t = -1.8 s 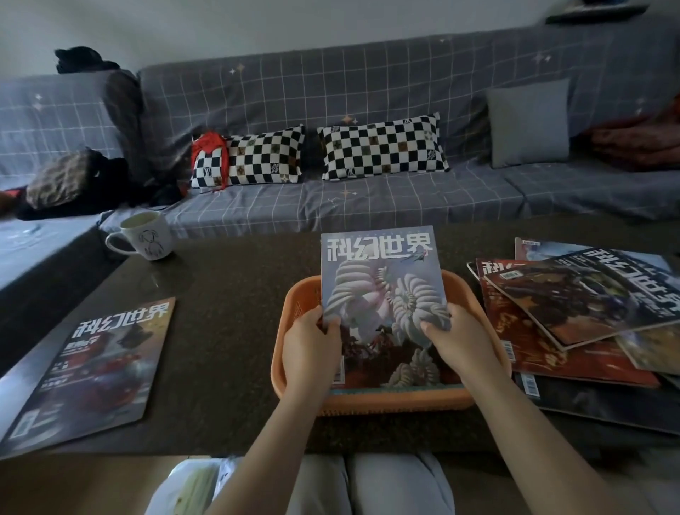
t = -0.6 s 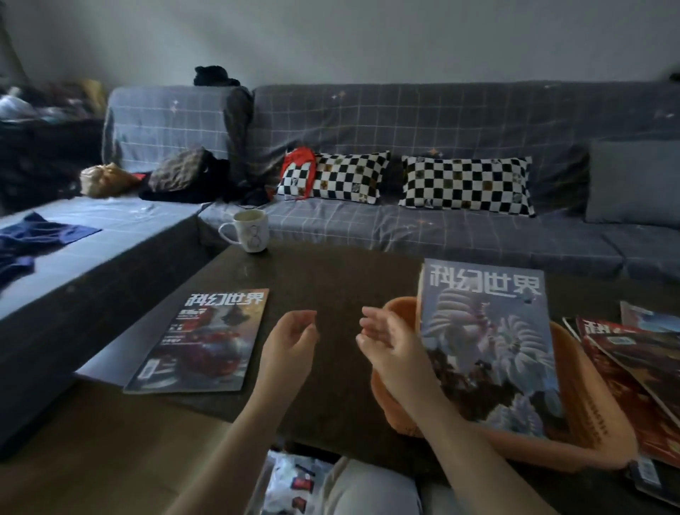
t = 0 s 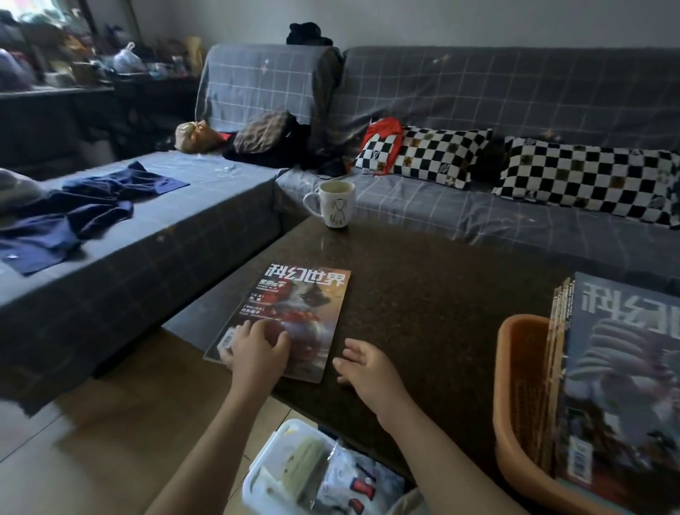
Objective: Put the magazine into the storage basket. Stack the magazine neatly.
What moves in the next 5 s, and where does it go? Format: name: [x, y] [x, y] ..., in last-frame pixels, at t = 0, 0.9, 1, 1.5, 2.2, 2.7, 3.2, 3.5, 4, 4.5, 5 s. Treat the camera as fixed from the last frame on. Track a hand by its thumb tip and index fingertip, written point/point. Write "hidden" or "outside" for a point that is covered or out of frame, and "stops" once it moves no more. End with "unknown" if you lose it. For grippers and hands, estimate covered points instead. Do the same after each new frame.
magazine with dark red and orange cover: [287, 317] [299, 366] [304, 363] [464, 336] [675, 402] [648, 400] [667, 405] [640, 393] stops
left hand: [284, 330]/[279, 325] [249, 396]/[238, 388] [249, 396]/[237, 385] [396, 366]/[379, 357] [612, 407]/[589, 385] [591, 405]/[575, 383] [660, 422]/[617, 351] outside outside outside outside
right hand: [334, 359]/[344, 338] [351, 408]/[364, 387] [355, 408]/[362, 395] [541, 412]/[549, 386] outside outside outside outside outside outside outside

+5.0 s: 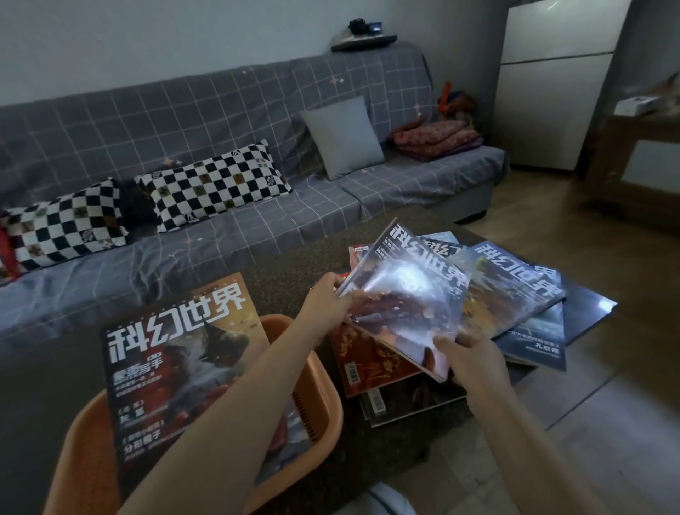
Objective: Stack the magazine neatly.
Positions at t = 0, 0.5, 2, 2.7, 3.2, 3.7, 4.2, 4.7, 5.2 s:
magazine with armored robot cover: [406, 297] [283, 297] [211, 390] [203, 390] [194, 394] stops
magazine with yellow desert and planet cover: [504, 287] [504, 287] [504, 287] [504, 287] [504, 287] [504, 287] [488, 295] [467, 332] [344, 324]
left hand: [364, 288]/[347, 291] [205, 343]/[198, 353] [138, 442]/[146, 410] [153, 420]/[103, 389] [327, 343]/[319, 315] [415, 303]/[403, 289] [421, 276]/[409, 278] [403, 320]/[399, 316] [261, 362]/[261, 353]
right hand: [433, 334]/[436, 339] [332, 335]/[354, 315] [250, 388]/[260, 359] [260, 382]/[281, 345] [391, 335]/[386, 328] [470, 325]/[485, 318] [476, 334]/[499, 319] [500, 379]/[519, 354] [408, 359]/[407, 331]

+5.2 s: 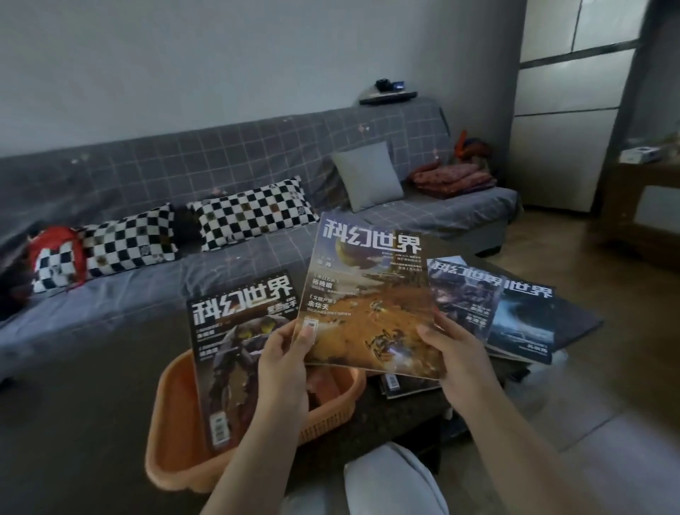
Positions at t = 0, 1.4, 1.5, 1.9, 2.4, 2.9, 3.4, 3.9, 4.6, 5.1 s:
magazine with yellow desert and planet cover: [370, 297] [260, 355] [260, 355] [260, 353] [256, 360] [256, 360] [256, 360] [256, 360] [256, 360] hidden
red magazine with golden dragon cover: [392, 318] [392, 318] [392, 318] [392, 318] [392, 318] [401, 318] [417, 317] [428, 298] [275, 313] [263, 351]
left hand: [309, 324]/[308, 320] [204, 387]/[191, 368] [206, 387]/[200, 368] [231, 376]/[200, 346] [375, 330]/[360, 301] [389, 340]/[363, 324] [394, 342]/[371, 330] [399, 326]/[390, 307] [224, 342]/[223, 338] [224, 382]/[193, 355]
right hand: [415, 331]/[415, 311] [302, 352]/[310, 326] [301, 351]/[308, 329] [304, 351]/[315, 322] [395, 331]/[395, 315] [444, 331]/[446, 332] [465, 330]/[465, 322] [492, 329]/[487, 319] [324, 315]/[326, 310] [303, 350]/[303, 323]

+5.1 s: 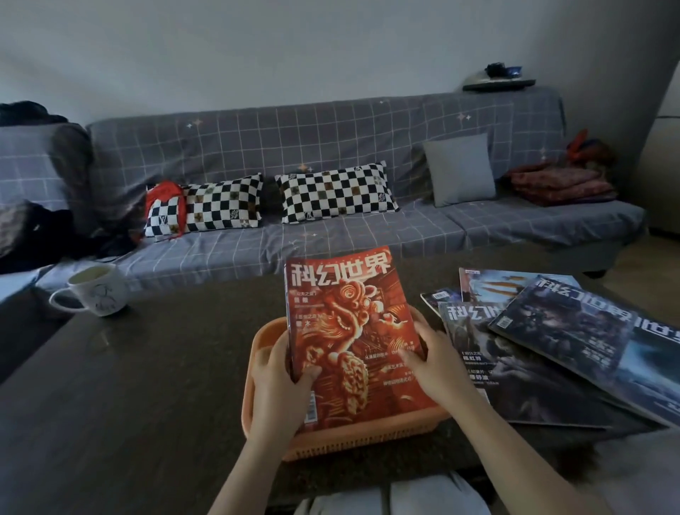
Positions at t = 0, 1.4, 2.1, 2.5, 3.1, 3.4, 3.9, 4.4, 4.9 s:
red magazine with golden dragon cover: [356, 338] [346, 321] [342, 324] [337, 314] [336, 307] [336, 308] [335, 307] [337, 308] [342, 318]
stack of magazines: [354, 329] [344, 302] [339, 302] [334, 296] [334, 292] [333, 293] [332, 295] [335, 297] [340, 309]
left hand: [317, 360]/[290, 325] [321, 333]/[301, 299] [312, 308]/[297, 289] [308, 299]/[292, 281] [311, 289]/[291, 273] [310, 296]/[292, 282] [304, 287]/[287, 278] [306, 292]/[273, 289] [345, 332]/[349, 341]
right hand: [397, 347]/[399, 318] [370, 319]/[374, 293] [368, 310]/[373, 289] [363, 295]/[367, 279] [355, 301]/[360, 282] [357, 332]/[362, 303] [354, 322]/[363, 296] [351, 319]/[371, 289] [404, 342]/[404, 323]

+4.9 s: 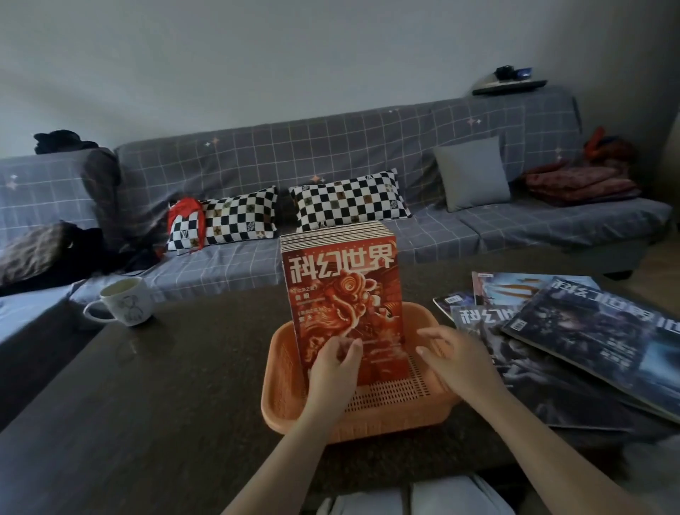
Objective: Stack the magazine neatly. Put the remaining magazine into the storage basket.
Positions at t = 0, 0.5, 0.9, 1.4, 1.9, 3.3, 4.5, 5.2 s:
red magazine with golden dragon cover: [346, 313] [346, 313] [356, 342] [354, 338] [353, 321] [349, 303] [346, 312] [351, 320]
stack of magazines: [344, 305] [344, 305] [354, 333] [351, 329] [350, 296] [348, 287] [346, 300] [349, 308]
left hand: [356, 335]/[361, 344] [384, 345]/[380, 343] [346, 336]/[300, 330] [336, 330]/[324, 327] [333, 322]/[314, 301] [324, 299]/[305, 282] [331, 304]/[307, 279] [331, 302]/[309, 280]
right hand: [415, 345]/[414, 326] [427, 375]/[413, 365] [418, 377]/[427, 344] [365, 331]/[368, 324] [376, 315]/[382, 296] [374, 302]/[378, 276] [365, 294]/[380, 281] [541, 352]/[586, 352]

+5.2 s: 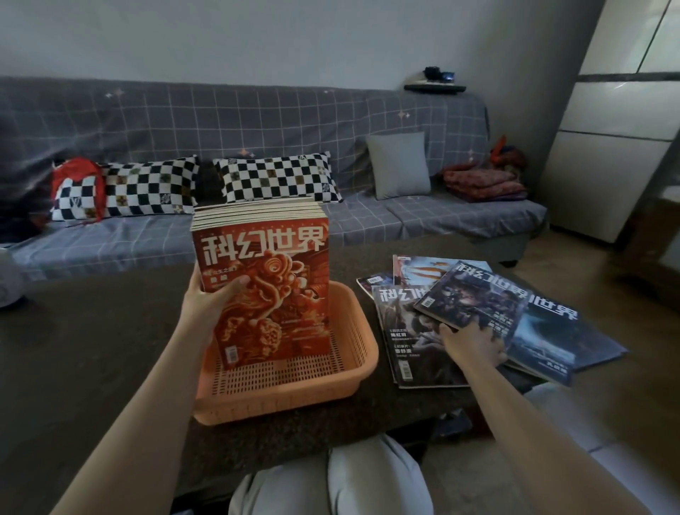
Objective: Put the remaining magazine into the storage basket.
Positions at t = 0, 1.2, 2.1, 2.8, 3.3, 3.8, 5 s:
red magazine with golden dragon cover: [268, 294] [269, 292] [269, 293] [228, 298] [221, 320] hidden hidden
stack of magazines: [267, 282] [268, 281] [267, 282] [223, 281] [264, 272] [271, 281] [274, 278]
dark purple magazine with woman on cover: [476, 302] [468, 299] [439, 303] [307, 257] [280, 284] [273, 287] [274, 289]
left hand: [248, 277]/[226, 255] [247, 280]/[225, 258] [247, 281]/[226, 258] [226, 263]/[226, 251] [197, 264]/[222, 245] [241, 292]/[219, 253] [251, 276]/[229, 256]
right hand: [443, 324]/[477, 323] [449, 319]/[498, 333] [457, 322]/[464, 312] [344, 277]/[342, 262] [326, 296]/[322, 284] [298, 284]/[315, 260] [290, 292]/[308, 260]

